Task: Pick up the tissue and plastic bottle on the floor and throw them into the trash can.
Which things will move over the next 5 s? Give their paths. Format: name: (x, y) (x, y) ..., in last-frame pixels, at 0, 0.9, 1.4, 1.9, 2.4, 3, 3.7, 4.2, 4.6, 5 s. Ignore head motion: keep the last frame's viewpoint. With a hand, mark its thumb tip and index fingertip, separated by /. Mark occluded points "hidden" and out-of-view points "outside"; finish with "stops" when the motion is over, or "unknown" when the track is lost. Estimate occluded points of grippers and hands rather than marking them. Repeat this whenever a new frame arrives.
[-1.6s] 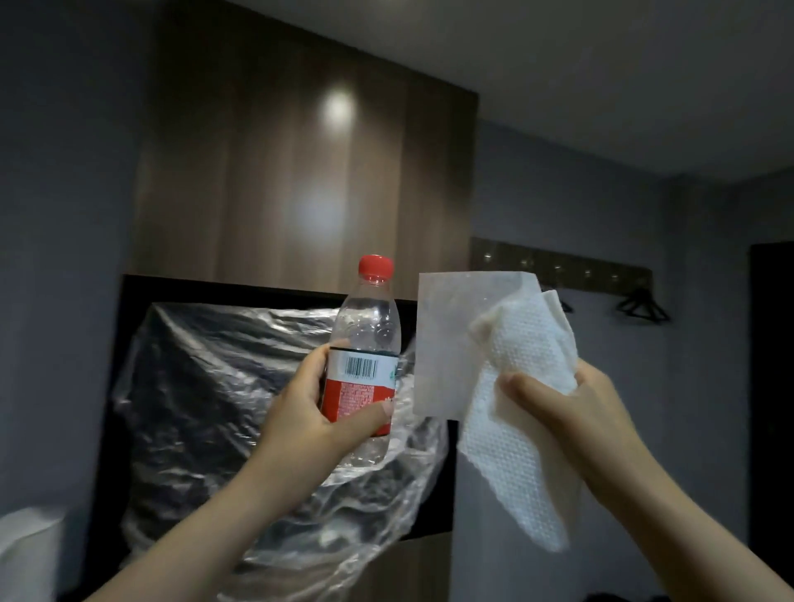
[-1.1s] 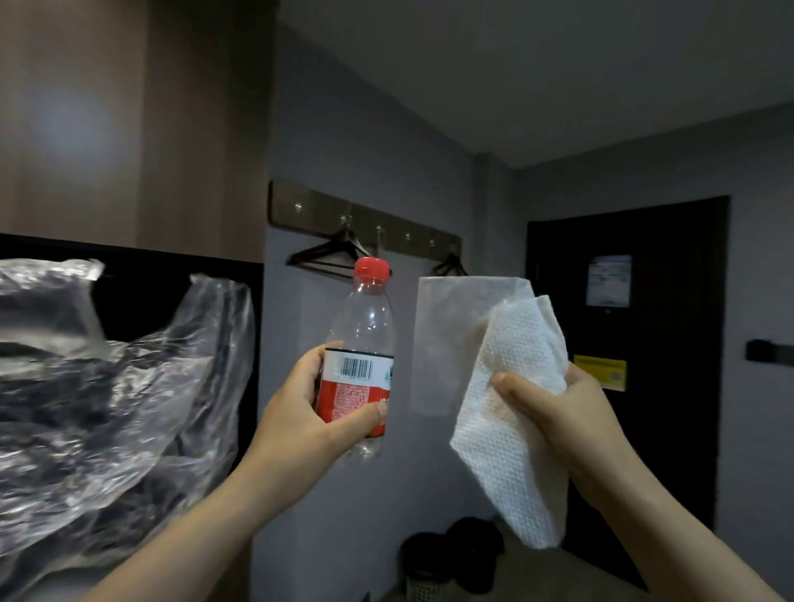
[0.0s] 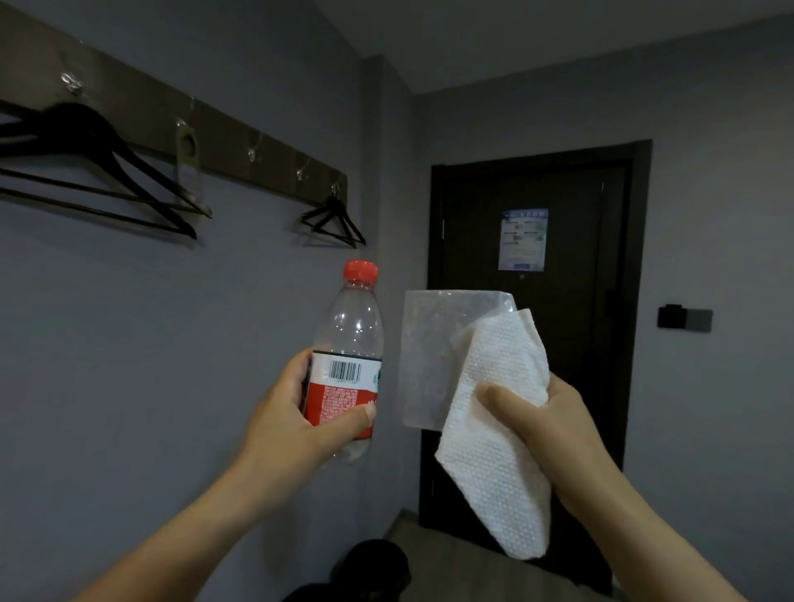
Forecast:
clear plastic bottle with red cap and label: (346, 366) (328, 385) (312, 445) (310, 530) outside outside outside (366, 600) (372, 578) (372, 578)
white tissue with translucent plastic pouch: (489, 410) (405, 416) (384, 470) (376, 550) outside outside outside stops
left hand: (370, 416)/(348, 355) (340, 384)/(330, 367) (336, 423)/(324, 415) (333, 488)/(318, 482) (322, 570)/(306, 572) outside (331, 582)/(315, 585) (370, 561)/(359, 564) (374, 556)/(369, 558) (371, 554)/(366, 555)
right hand: (478, 388)/(487, 369) (381, 374)/(388, 368) (368, 411)/(374, 412) (361, 472)/(365, 475) (340, 553)/(346, 550) (318, 599)/(330, 595) (362, 578)/(362, 573) (398, 567)/(399, 563) (407, 564)/(408, 561) (402, 544)/(402, 541)

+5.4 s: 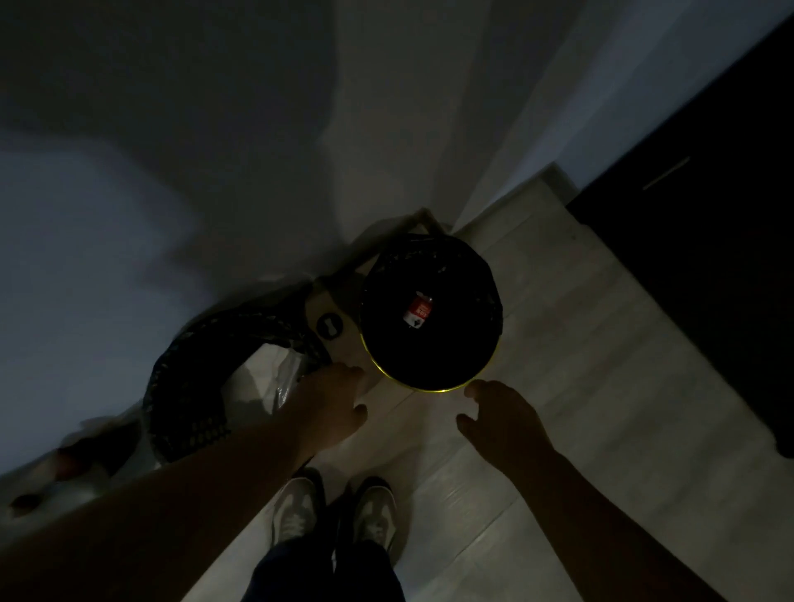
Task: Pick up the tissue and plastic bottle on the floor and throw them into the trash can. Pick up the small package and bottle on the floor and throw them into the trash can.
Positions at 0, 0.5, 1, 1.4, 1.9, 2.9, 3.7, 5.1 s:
black trash bag in gold-rimmed bin: (431, 310) (431, 306) (430, 308) (427, 312) (431, 321) (432, 327) (432, 327) hidden
left hand: (367, 397)/(361, 377) (389, 333)/(391, 312) (380, 321)/(378, 319) (345, 330)/(340, 332) (354, 377)/(350, 357) (366, 418)/(375, 397) (346, 433)/(351, 406) unknown
right hand: (456, 409)/(463, 381) (449, 333)/(451, 317) (473, 338)/(473, 340) (523, 379)/(521, 381) (480, 390)/(483, 397) (436, 417)/(440, 407) (444, 468)/(447, 425) unknown

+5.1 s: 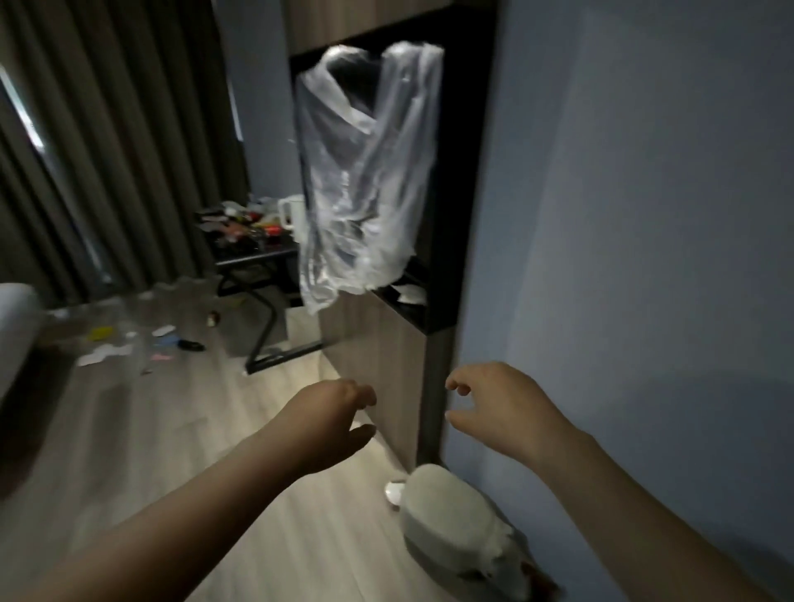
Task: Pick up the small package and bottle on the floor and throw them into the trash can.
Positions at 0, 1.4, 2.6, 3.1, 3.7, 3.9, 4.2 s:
left hand: (380, 422)/(381, 395) (63, 307)/(63, 299) (59, 249)/(60, 248) (70, 246)/(71, 245) (55, 242)/(57, 244) (67, 240)/(69, 241) (91, 241)/(93, 242)
right hand: (445, 402)/(443, 378) (118, 283)/(120, 277) (100, 238)/(101, 237) (107, 237)/(108, 237) (94, 236)/(96, 237) (103, 235)/(105, 236) (121, 234)/(125, 236)

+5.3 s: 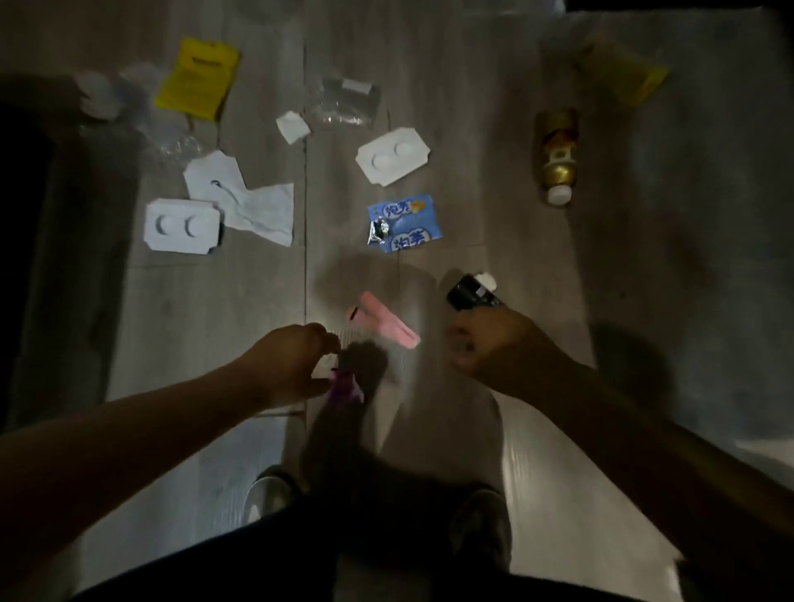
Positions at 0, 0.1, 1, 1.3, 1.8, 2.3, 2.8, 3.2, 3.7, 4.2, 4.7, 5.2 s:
small purple wrapper: (345, 389) (345, 389) (346, 386) (374, 341) (384, 342) (428, 303) (488, 305) (428, 260) (400, 250) (394, 205) (399, 204) (398, 181)
long pink wrapper: (386, 321) (386, 321) (386, 321) (386, 321) (402, 332) (443, 284) (511, 293) (442, 241) (415, 228) (409, 182) (415, 178) (416, 138)
blue snack packet: (404, 223) (404, 223) (404, 223) (404, 223) (404, 223) (404, 223) (404, 223) (410, 206) (416, 212) (404, 165) (399, 163) (387, 138)
white card tray with two round hollows: (393, 156) (393, 156) (393, 156) (393, 156) (393, 156) (393, 156) (393, 156) (393, 156) (393, 156) (405, 146) (404, 146) (392, 92)
black plastic bottle: (473, 295) (473, 295) (473, 295) (469, 294) (481, 294) (519, 307) (559, 321) (526, 297) (487, 278) (478, 267) (477, 270) (521, 212)
left hand: (338, 380)/(344, 346) (343, 378)/(348, 350) (355, 374)/(358, 363) (372, 336)/(363, 328) (394, 320)/(396, 305) (438, 283)/(427, 289) (502, 290)/(499, 284) (430, 242)/(430, 235) (409, 223)/(396, 198) (400, 187)/(387, 153) (405, 182)/(382, 162) (397, 150)/(375, 133)
right hand: (450, 346)/(449, 330) (433, 342)/(429, 326) (432, 358)/(424, 340) (453, 340)/(452, 294) (465, 322)/(489, 264) (502, 329)/(524, 286) (540, 339)/(571, 302) (511, 319)/(536, 276) (472, 296)/(490, 253) (461, 277)/(485, 237) (460, 280)/(483, 242) (497, 193)/(527, 160)

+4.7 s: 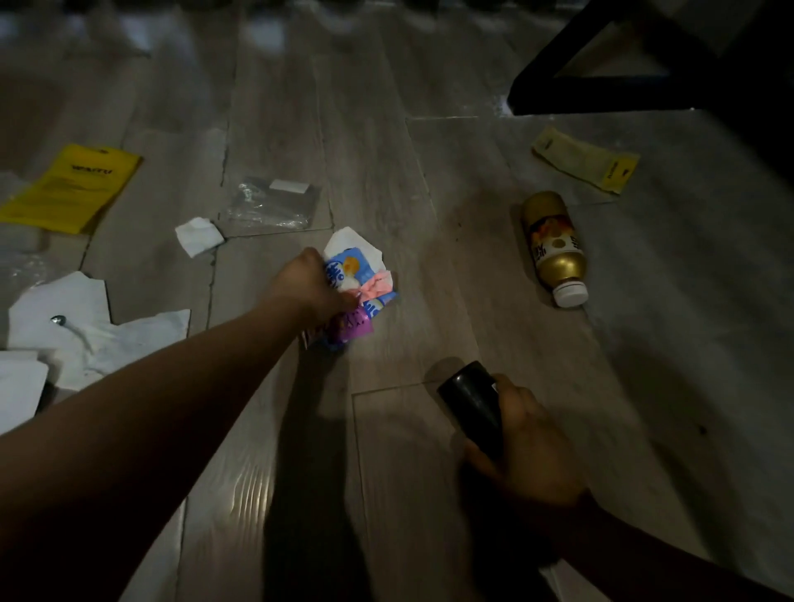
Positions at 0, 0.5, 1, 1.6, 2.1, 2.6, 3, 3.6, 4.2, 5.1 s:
small purple wrapper: (351, 325) (325, 300) hidden hidden hidden hidden hidden hidden hidden hidden
long pink wrapper: (372, 288) (356, 170) hidden hidden hidden hidden hidden hidden hidden hidden
blue snack packet: (349, 271) (308, 221) hidden hidden hidden hidden hidden hidden hidden hidden
white card tray with two round hollows: (352, 248) (303, 132) hidden hidden hidden hidden hidden hidden hidden hidden
black plastic bottle: (476, 408) (633, 270) hidden hidden hidden hidden hidden hidden hidden hidden
left hand: (358, 295)/(324, 271) (320, 237)/(274, 208) unknown
right hand: (460, 440)/(484, 371) (540, 302)/(589, 233) unknown

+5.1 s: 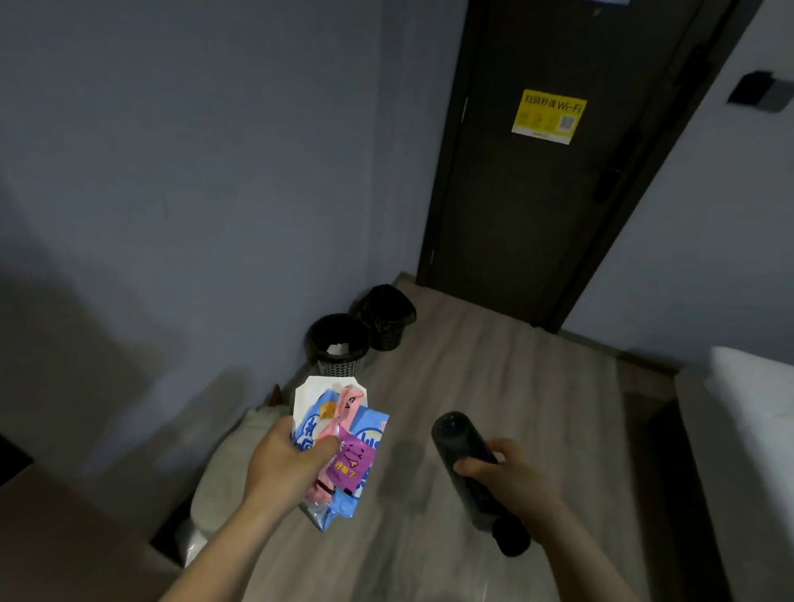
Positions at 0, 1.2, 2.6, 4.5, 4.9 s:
small purple wrapper: (350, 463) (369, 314) (352, 299) (343, 333) (343, 333)
long pink wrapper: (346, 410) (363, 296) (346, 291) (343, 331) (343, 331)
blue snack packet: (321, 418) (344, 316) (340, 317) (350, 355) (350, 355)
white card tray with two round hollows: (324, 391) (341, 304) (327, 310) (330, 353) (330, 353)
black plastic bottle: (476, 475) (444, 283) (405, 258) (389, 263) hidden
left hand: (334, 441)/(323, 432) (365, 284)/(358, 281) (345, 269)/(336, 275) unknown
right hand: (455, 460)/(471, 457) (433, 272)/(442, 275) (396, 253)/(404, 259) (396, 267)/(395, 267) (385, 245)/(379, 245)

